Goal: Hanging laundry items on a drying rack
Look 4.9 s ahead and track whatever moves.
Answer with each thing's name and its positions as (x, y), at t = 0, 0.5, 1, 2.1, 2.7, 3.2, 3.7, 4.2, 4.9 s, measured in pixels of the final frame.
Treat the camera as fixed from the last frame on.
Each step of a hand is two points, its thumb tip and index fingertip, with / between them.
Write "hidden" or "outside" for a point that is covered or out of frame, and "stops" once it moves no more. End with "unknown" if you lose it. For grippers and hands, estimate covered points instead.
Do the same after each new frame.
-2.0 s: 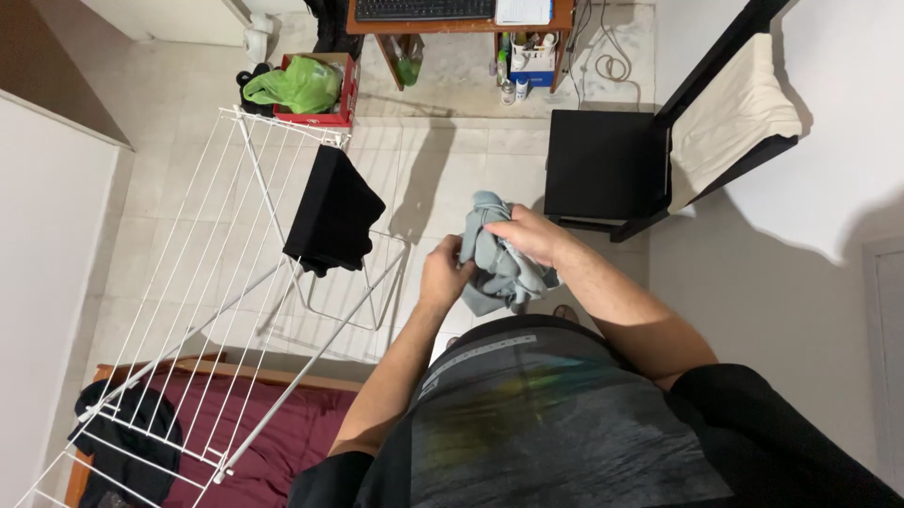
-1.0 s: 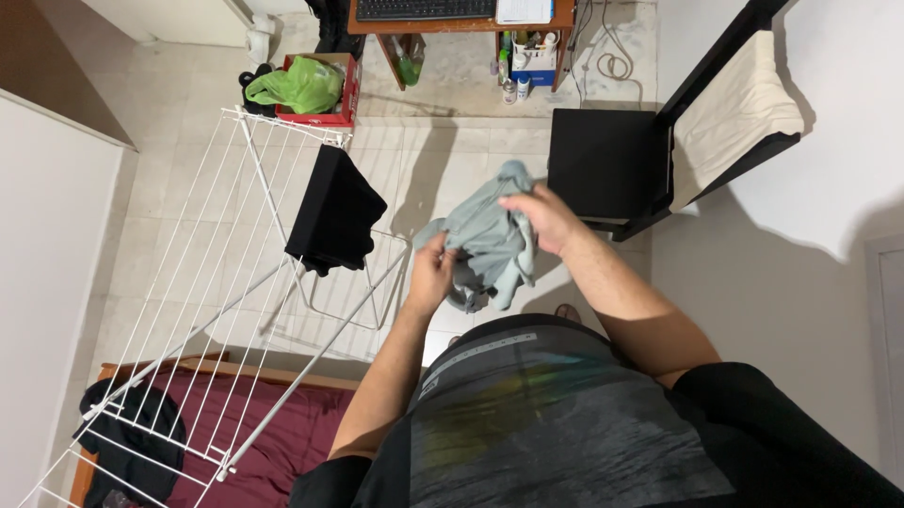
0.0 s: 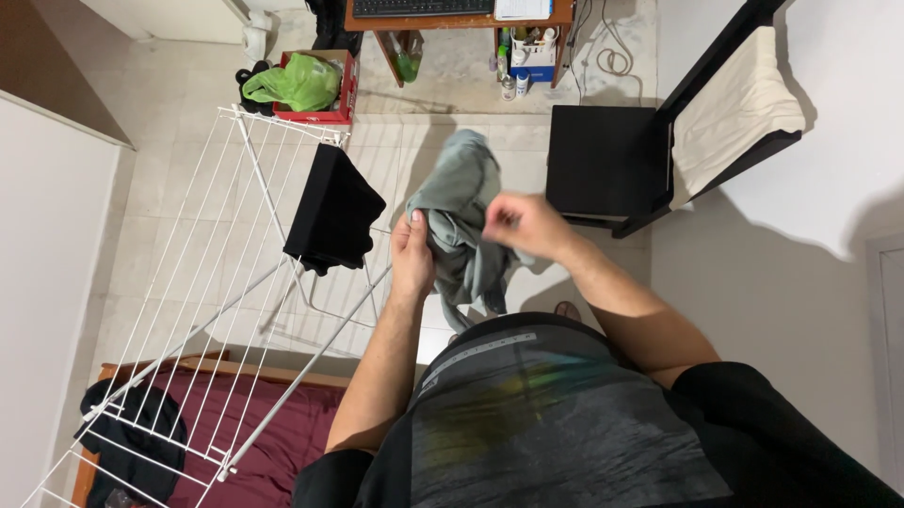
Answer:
grey-green and blue trousers: (463, 226) (441, 227) (479, 246) (453, 271) (467, 264) (462, 258) (473, 261) (464, 261) (485, 277)
left hand: (415, 205)/(432, 213) (391, 210)/(404, 224) (494, 265)/(460, 232) (444, 241)/(451, 241) (438, 236)/(457, 247) (396, 229)/(412, 240) (426, 229)/(444, 242) (422, 241)/(416, 260) (471, 265)/(461, 259)
right hand: (481, 230)/(488, 225) (485, 226)/(480, 213) (477, 213)/(477, 215) (462, 254)/(460, 250) (489, 256)/(492, 258) (492, 215)/(493, 217) (510, 242)/(502, 231) (495, 216)/(485, 211) (479, 250)/(472, 246)

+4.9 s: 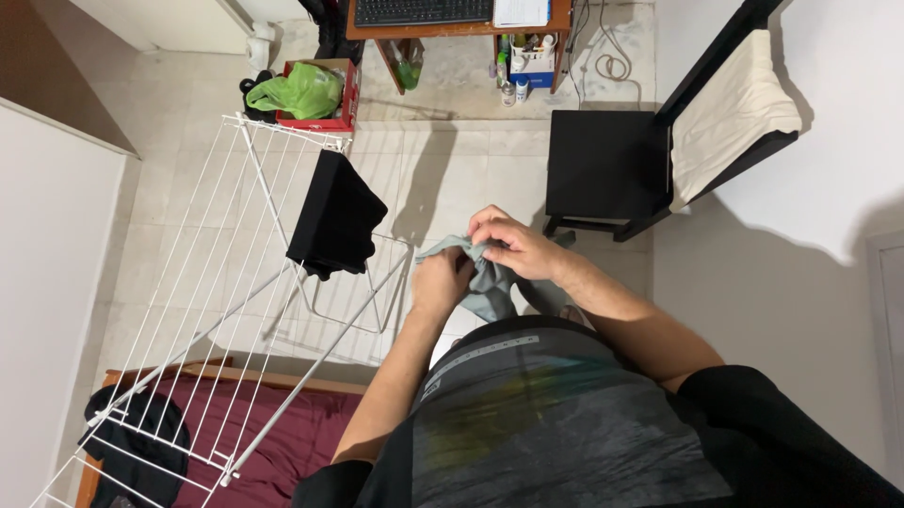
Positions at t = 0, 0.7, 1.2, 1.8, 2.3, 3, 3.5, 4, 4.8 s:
grey-green and blue trousers: (486, 279) (477, 271) (467, 281) (465, 274) (473, 285) (471, 286) (479, 280) (488, 279) (496, 284)
left hand: (472, 268)/(462, 262) (441, 246)/(436, 248) (433, 236)/(434, 243) (407, 237)/(408, 244) (432, 237)/(438, 246) (453, 250)/(441, 252) (447, 245)/(441, 247) (458, 284)/(450, 263) (493, 272)/(480, 286)
right hand: (479, 252)/(473, 248) (495, 225)/(486, 218) (473, 269)/(464, 231) (496, 241)/(489, 217) (488, 246)/(483, 245) (484, 249)/(482, 244) (481, 234)/(478, 233) (487, 225)/(480, 224) (480, 231)/(475, 230)

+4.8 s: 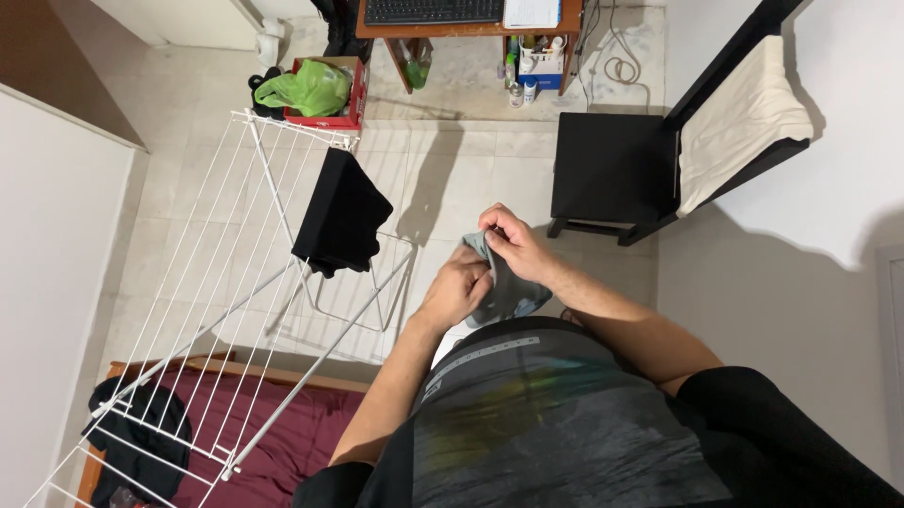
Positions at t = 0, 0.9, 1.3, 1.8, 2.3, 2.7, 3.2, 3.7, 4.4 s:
grey-green and blue trousers: (500, 285) (478, 269) (489, 286) (490, 292) (495, 293) (494, 284) (495, 278) (495, 283) (493, 293)
left hand: (497, 273)/(484, 286) (435, 245)/(442, 248) (483, 268)/(480, 267) (494, 278)/(491, 278) (490, 270)/(487, 270) (497, 279)/(495, 280) (486, 275)/(484, 276) (473, 261)/(462, 249) (484, 280)/(468, 275)
right hand: (486, 231)/(480, 230) (497, 226)/(498, 216) (480, 258)/(487, 254) (505, 278)/(514, 272) (489, 273)/(488, 265) (511, 248)/(511, 248) (488, 228)/(485, 223) (478, 242)/(475, 244) (469, 263)/(471, 265)

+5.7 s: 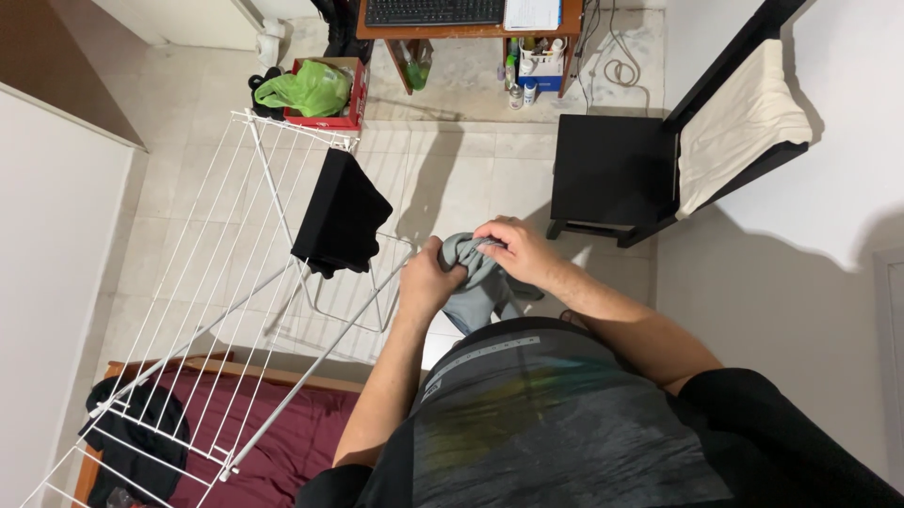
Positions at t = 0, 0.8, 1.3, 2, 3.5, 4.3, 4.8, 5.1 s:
grey-green and blue trousers: (473, 282) (488, 280) (475, 280) (486, 264) (490, 281) (492, 279) (497, 263) (480, 264)
left hand: (464, 271)/(446, 258) (458, 254)/(459, 268) (463, 258)/(452, 259) (437, 251)/(441, 257) (474, 254)/(475, 266) (472, 254)/(460, 236) (492, 281)/(486, 235) (470, 261)/(469, 248)
right hand: (478, 248)/(476, 240) (495, 218)/(500, 228) (481, 238)/(479, 233) (493, 222)/(490, 215) (491, 259)/(495, 260) (487, 229)/(483, 219) (510, 213)/(502, 210) (481, 254)/(477, 233)

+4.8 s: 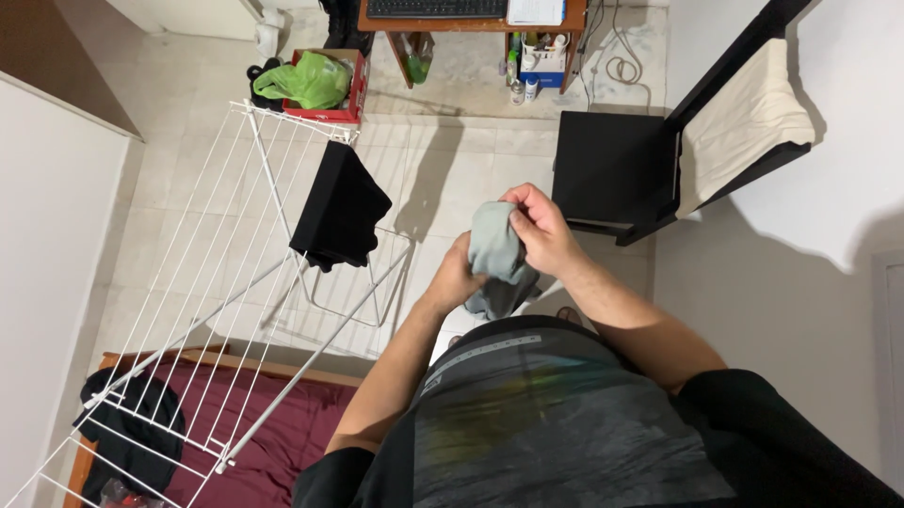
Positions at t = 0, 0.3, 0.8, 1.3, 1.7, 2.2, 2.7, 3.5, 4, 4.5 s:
grey-green and blue trousers: (497, 260) (481, 260) (483, 260) (467, 270) (468, 262) (474, 260) (479, 261) (481, 257) (474, 243) (468, 259)
left hand: (491, 277)/(487, 231) (470, 257)/(469, 244) (459, 256)/(465, 248) (449, 252)/(450, 249) (424, 259)/(432, 248) (447, 261)/(458, 252) (453, 263)/(463, 248) (438, 268)/(442, 246) (417, 276)/(421, 252) (417, 276)/(421, 254)
right hand: (512, 209)/(504, 206) (482, 250)/(479, 229) (480, 264)/(486, 250) (471, 284)/(469, 269) (491, 253)/(496, 244) (474, 251)/(482, 242) (475, 258)/(472, 229) (485, 255)/(481, 224) (562, 182)/(589, 184) (527, 236)/(515, 205)

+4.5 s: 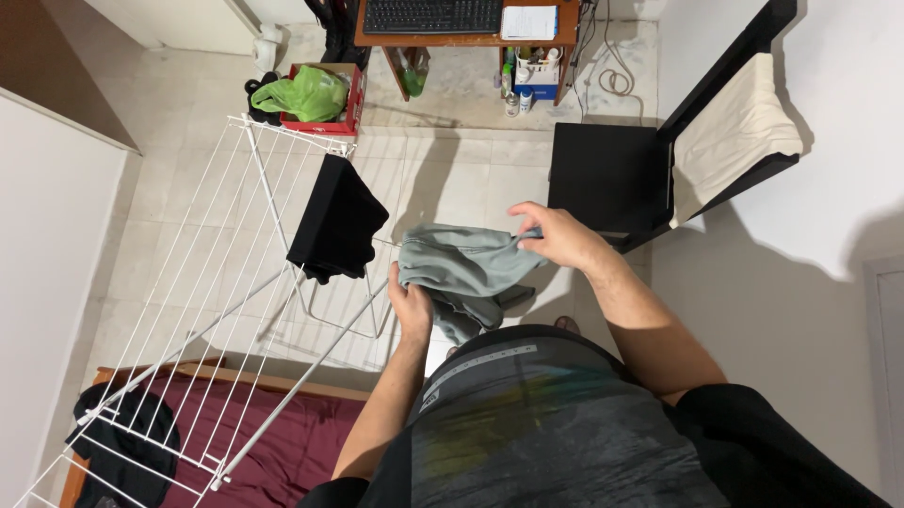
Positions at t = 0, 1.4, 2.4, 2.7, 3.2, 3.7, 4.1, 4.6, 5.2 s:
grey-green and blue trousers: (465, 271) (473, 251) (520, 191) (486, 219) (475, 284) (481, 261) (480, 247) (474, 271) (478, 278)
left hand: (414, 288)/(418, 266) (424, 252)/(434, 246) (441, 277)/(445, 271) (453, 252)/(456, 252) (463, 267)/(444, 261) (445, 276)/(447, 268) (408, 237)/(416, 228) (471, 241)/(475, 239) (450, 243)/(455, 235)
right hand: (523, 248)/(510, 217) (552, 192)/(564, 175) (596, 148)/(590, 146) (508, 218)/(518, 189) (472, 252)/(478, 246) (494, 225)/(494, 227) (528, 201)/(520, 196) (494, 247)/(492, 193) (482, 258)/(512, 260)

